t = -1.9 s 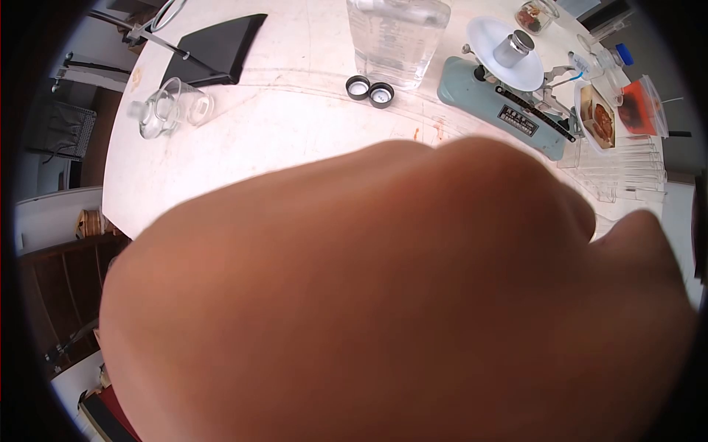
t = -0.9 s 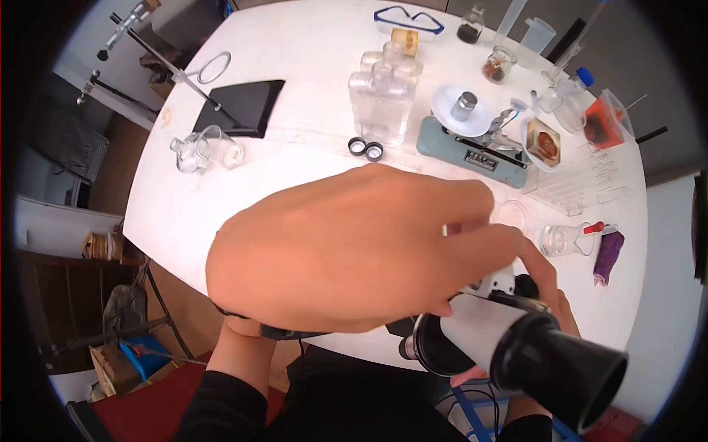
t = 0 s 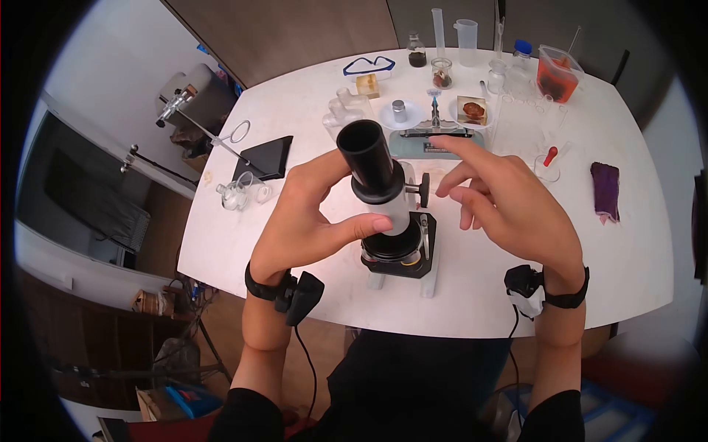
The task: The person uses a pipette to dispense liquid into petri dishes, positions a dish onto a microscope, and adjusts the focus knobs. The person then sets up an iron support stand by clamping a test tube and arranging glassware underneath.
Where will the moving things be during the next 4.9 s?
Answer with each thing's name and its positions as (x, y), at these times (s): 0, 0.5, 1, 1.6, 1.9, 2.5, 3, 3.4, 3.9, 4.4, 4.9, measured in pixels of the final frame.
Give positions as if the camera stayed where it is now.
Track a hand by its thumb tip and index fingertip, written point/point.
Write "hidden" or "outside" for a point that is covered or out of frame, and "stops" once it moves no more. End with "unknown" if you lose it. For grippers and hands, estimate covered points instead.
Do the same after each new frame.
white and black microscope: (394, 227) (393, 229) (394, 227) (397, 227) (406, 219) (409, 222) (408, 223) (400, 227) (374, 219) (287, 202) (265, 169)
clear petri dish: hidden hidden hidden hidden hidden (419, 242) (412, 249) (414, 252) (409, 266) (422, 197) (391, 177)
left hand: (390, 230)/(382, 167) (393, 229)/(385, 166) (392, 227)/(378, 172) (392, 228)/(371, 166) (401, 225)/(385, 164) (407, 229)/(397, 177) (400, 225)/(395, 180) (394, 227)/(388, 177) (360, 217)/(353, 172) (262, 187)/(261, 166) (245, 150)/(246, 139)
right hand: (474, 192)/(439, 142) (450, 204)/(420, 164) (470, 191)/(452, 158) (422, 205)/(424, 176) (425, 255)/(431, 192) (389, 268)/(402, 192) (385, 278)/(397, 208) (397, 286)/(416, 187) (398, 300)/(412, 202) (408, 229)/(427, 145) (377, 199)/(378, 145)

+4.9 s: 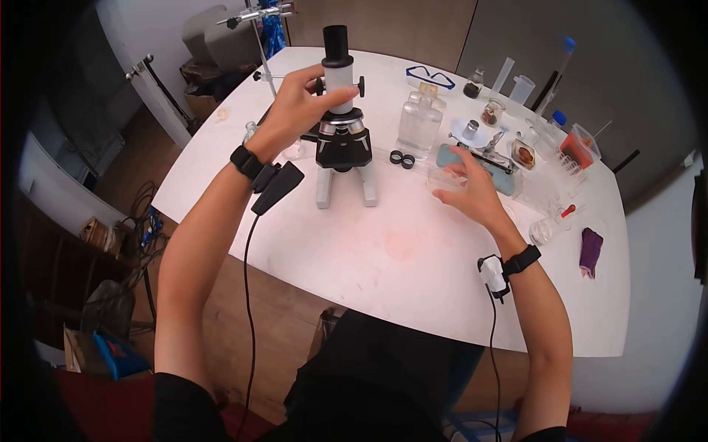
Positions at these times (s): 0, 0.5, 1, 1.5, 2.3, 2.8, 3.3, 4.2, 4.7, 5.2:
white and black microscope: (343, 122) (359, 100) (366, 88) (371, 88) stops
iron support stand with black base, ring and clamp: (277, 94) (277, 94) (277, 94) (277, 94) (277, 94) (277, 94) (277, 94) (299, 112) (303, 97) (260, 48)
left hand: (355, 90)/(350, 81) (375, 71)/(369, 61) (380, 62)/(378, 52) (388, 61)/(387, 51) (369, 74)/(353, 48) (252, 87)/(253, 86) (280, 57)/(262, 56) (263, 50)/(267, 63) (257, 40)/(259, 49) outside/(204, 3)
right hand: (437, 195)/(452, 149) (436, 192)/(445, 148) (436, 190)/(439, 150) (435, 191)/(434, 152) (438, 195)/(440, 156) (518, 209)/(513, 197) (526, 214)/(518, 206) (509, 219)/(505, 211) (508, 223)/(504, 214) (513, 224)/(506, 212)

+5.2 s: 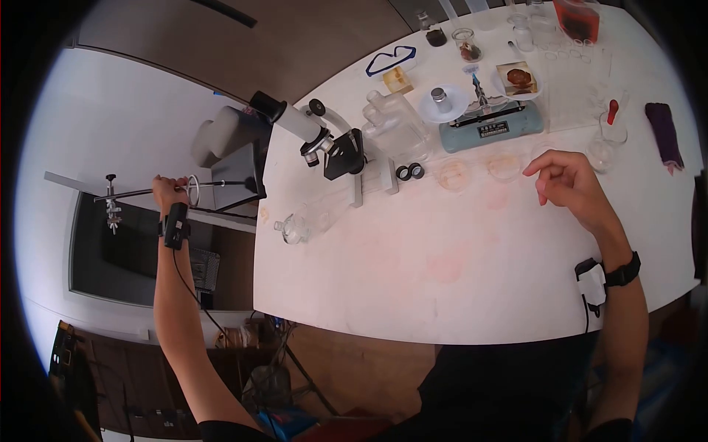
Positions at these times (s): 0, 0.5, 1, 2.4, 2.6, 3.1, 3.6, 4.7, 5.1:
iron support stand with black base, ring and clamp: (225, 183) (235, 260) (427, 269) (460, 258) (451, 257) (459, 238) (464, 234) (474, 235) (473, 234)
left hand: (159, 177)/(164, 184) (142, 236)/(149, 263) (303, 207)/(311, 264) (420, 251)/(412, 211) (411, 260)/(384, 185) (456, 250)/(462, 249) (462, 242)/(462, 240) stops
right hand: (545, 189)/(530, 179) (546, 188)/(534, 181) (548, 186)/(537, 179) (529, 226)/(515, 203) (513, 317)/(482, 251) (505, 331)/(517, 294) (522, 255)/(520, 217) (533, 282)/(489, 242) (529, 251)/(496, 203)

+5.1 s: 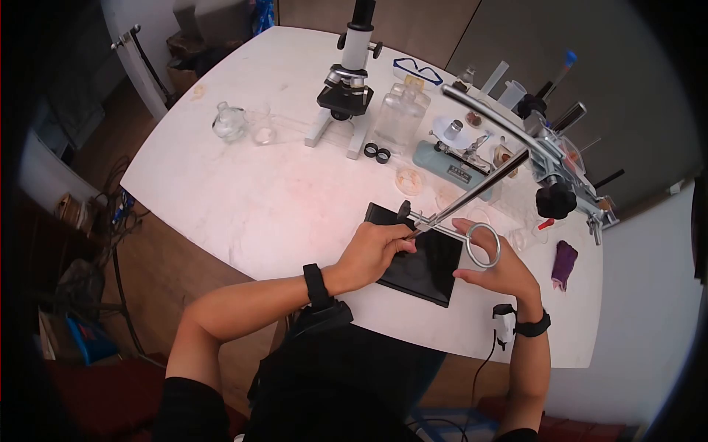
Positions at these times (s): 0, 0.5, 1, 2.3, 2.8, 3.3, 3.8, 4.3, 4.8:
glass alcohol lamp: (229, 123) (229, 123) (229, 123) (316, 233) (444, 289) (448, 262) stops
left hand: (411, 242)/(414, 238) (406, 249)/(406, 235) (224, 128)/(197, 98) (320, 272)/(344, 203) (438, 315)/(468, 269) (448, 290)/(470, 242) (449, 283)/(467, 235) (440, 287)/(465, 227) (332, 176)/(326, 153)
right hand: (460, 276)/(457, 227) (476, 219)/(476, 197) (489, 220)/(489, 210) (483, 224)/(478, 217) (479, 226)/(475, 219) stops

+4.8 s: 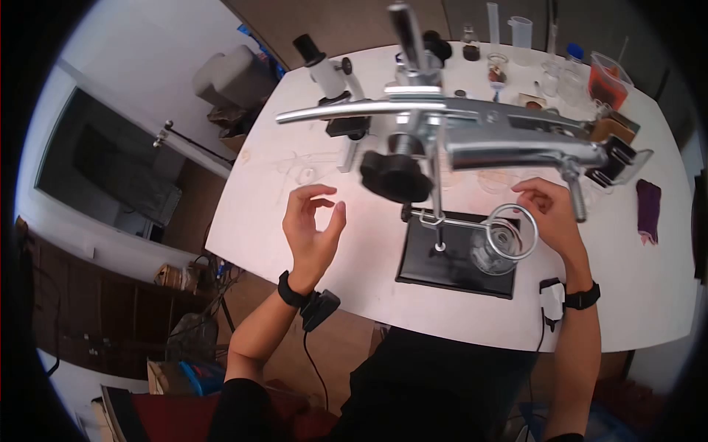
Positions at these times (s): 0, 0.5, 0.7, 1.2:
small glass beaker: (302, 170) (302, 170) (293, 169) (314, 185)
left hand: (342, 205)/(328, 189) (310, 171)/(281, 165) (308, 173)/(289, 170) (331, 204)/(312, 173)

